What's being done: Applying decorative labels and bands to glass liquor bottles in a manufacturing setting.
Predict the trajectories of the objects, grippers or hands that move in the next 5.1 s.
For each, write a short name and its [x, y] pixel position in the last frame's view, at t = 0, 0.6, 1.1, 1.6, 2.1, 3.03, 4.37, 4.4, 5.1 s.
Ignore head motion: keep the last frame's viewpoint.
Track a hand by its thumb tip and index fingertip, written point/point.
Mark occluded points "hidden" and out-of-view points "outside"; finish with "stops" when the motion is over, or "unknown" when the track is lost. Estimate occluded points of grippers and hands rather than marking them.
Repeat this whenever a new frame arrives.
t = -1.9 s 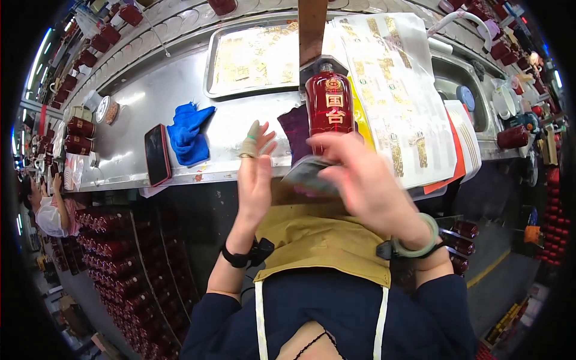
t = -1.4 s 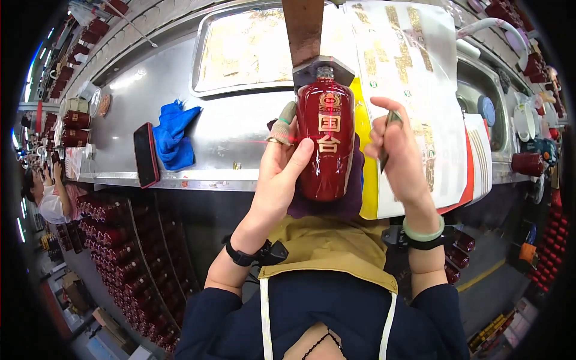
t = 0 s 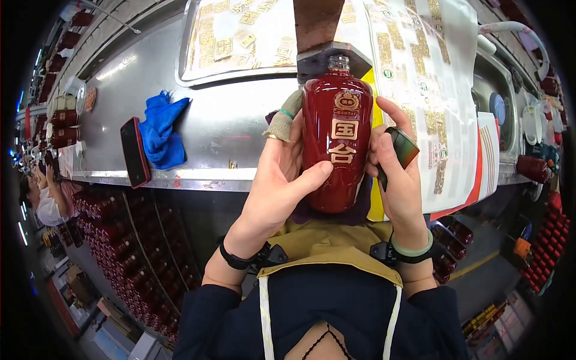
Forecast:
dark green scraper card: [398, 153] [404, 166] [383, 175] [382, 171] [387, 155] [389, 150] [390, 74] [394, 76] [394, 128]
left hand: [334, 165]/[304, 96] [323, 169]/[329, 141] [332, 173]/[308, 110] [324, 146]/[288, 82] [343, 156]/[305, 90] [326, 141]/[300, 88] [349, 156]/[304, 87] [349, 156]/[304, 88] [338, 129]/[305, 81]
right hand: [377, 135]/[376, 103] [390, 142]/[378, 141] [345, 159]/[349, 145] [345, 170]/[349, 152] [347, 156]/[369, 143] [350, 150]/[370, 136] [401, 87]/[386, 54] [406, 83]/[393, 50] [351, 128]/[369, 88]

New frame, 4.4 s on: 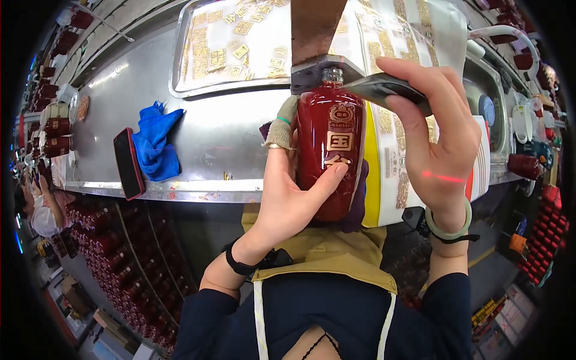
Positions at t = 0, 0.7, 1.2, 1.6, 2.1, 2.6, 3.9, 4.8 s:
dark green scraper card: [387, 88] [387, 137] [384, 114] [384, 102] [353, 150] [336, 218] [378, 150] [380, 150]
left hand: [343, 166]/[298, 100] [332, 140]/[299, 93] [337, 144]/[300, 92] [341, 159]/[298, 93] [322, 177]/[287, 103] [262, 193]/[280, 118] unknown
right hand: [398, 95]/[387, 64] [345, 139]/[361, 99] [342, 110]/[353, 97] [383, 100]/[388, 59] [363, 187]/[343, 180] [347, 230]/[334, 231] [338, 154]/[361, 134] [346, 153]/[365, 135]

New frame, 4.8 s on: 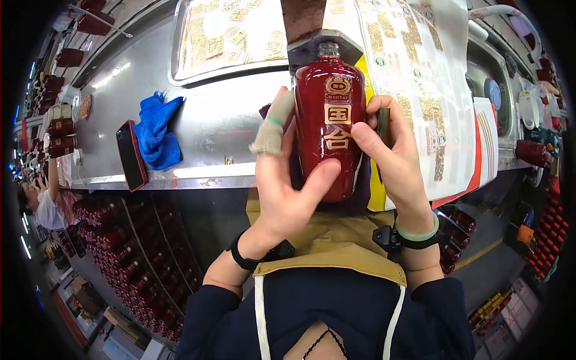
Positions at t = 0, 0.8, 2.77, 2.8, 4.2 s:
left hand: [342, 168]/[287, 95] [332, 131]/[296, 79] [329, 111]/[299, 72] [329, 108]/[298, 71] [359, 159]/[344, 91]
right hand: [347, 129]/[367, 112] [350, 127]/[365, 111] [344, 122]/[365, 110] [344, 121]/[364, 110] [405, 92]/[374, 97]

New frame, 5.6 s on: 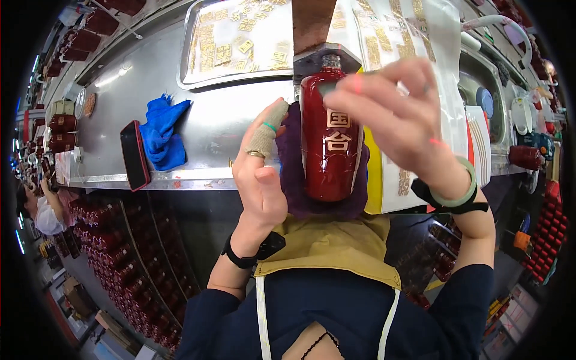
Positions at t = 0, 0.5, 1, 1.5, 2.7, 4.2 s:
dark green scraper card: [331, 90] [384, 113] [372, 129] [384, 84] [325, 206] [469, 93]
left hand: [260, 171]/[279, 105] [307, 193]/[295, 122] [354, 202]/[333, 135] [363, 168]/[318, 87] [258, 144]/[265, 103] [252, 141]/[258, 94]
right hand: [356, 114]/[348, 99] [379, 102]/[386, 79] [376, 115]/[377, 101] [388, 91]/[384, 72] [350, 202]/[338, 200] [462, 76]/[459, 73]

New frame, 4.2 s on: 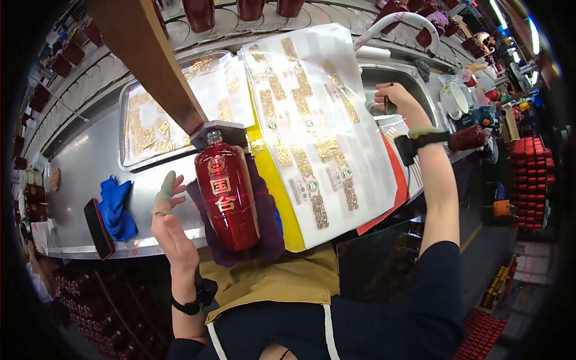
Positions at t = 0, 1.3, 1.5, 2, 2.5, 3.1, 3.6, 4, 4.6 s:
dark green scraper card: [387, 104] [355, 136] [324, 174] [301, 238] [291, 202] stops
gold band decal with green seal: hidden [321, 139] [277, 190] [235, 252] [242, 209] stops
left hand: [164, 215]/[172, 173] [156, 207]/[199, 156] [201, 203]/[254, 150] [201, 253]/[206, 233] [207, 212]/[205, 190] [214, 215]/[206, 189] stops
right hand: [376, 91]/[373, 88] [332, 115]/[342, 132] [279, 180]/[293, 186] [264, 250]/[275, 246] [263, 208]/[273, 204] [263, 205]/[268, 204] stops

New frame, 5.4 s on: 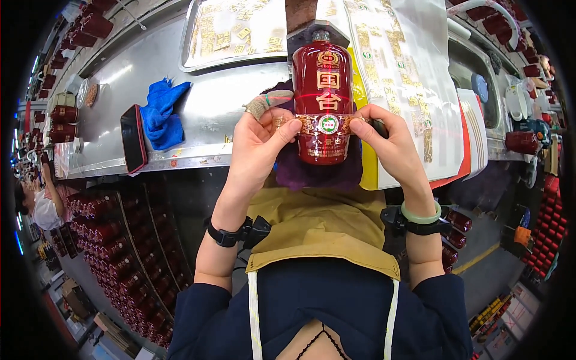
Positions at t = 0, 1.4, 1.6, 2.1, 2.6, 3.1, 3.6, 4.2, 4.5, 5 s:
dark green scraper card: [379, 127] [378, 125] [394, 119] [379, 128] [377, 130] [375, 132] [377, 125] [370, 131] stops
gold band decal with green seal: [327, 124] [327, 125] [327, 125] [332, 125] [328, 125] [340, 113] [315, 123] [317, 128] stops
gold 台 character decal: [328, 102] [328, 102] [328, 102] [328, 102] [330, 102] [344, 87] [304, 98] hidden hidden hidden
left hand: [296, 123]/[289, 97] [299, 123]/[288, 94] [300, 124]/[287, 95] [300, 122]/[290, 98] [320, 157]/[295, 105] [338, 184]/[302, 119] [330, 161]/[294, 100] [317, 157]/[295, 110] [314, 158]/[298, 115] [311, 154]/[295, 112]
right hand: [350, 123]/[351, 126] [348, 125]/[353, 126] [367, 117]/[377, 114] [385, 121]/[380, 104] [324, 157]/[365, 87] [325, 164]/[361, 89] [348, 117]/[355, 90] [336, 127]/[346, 101] stops

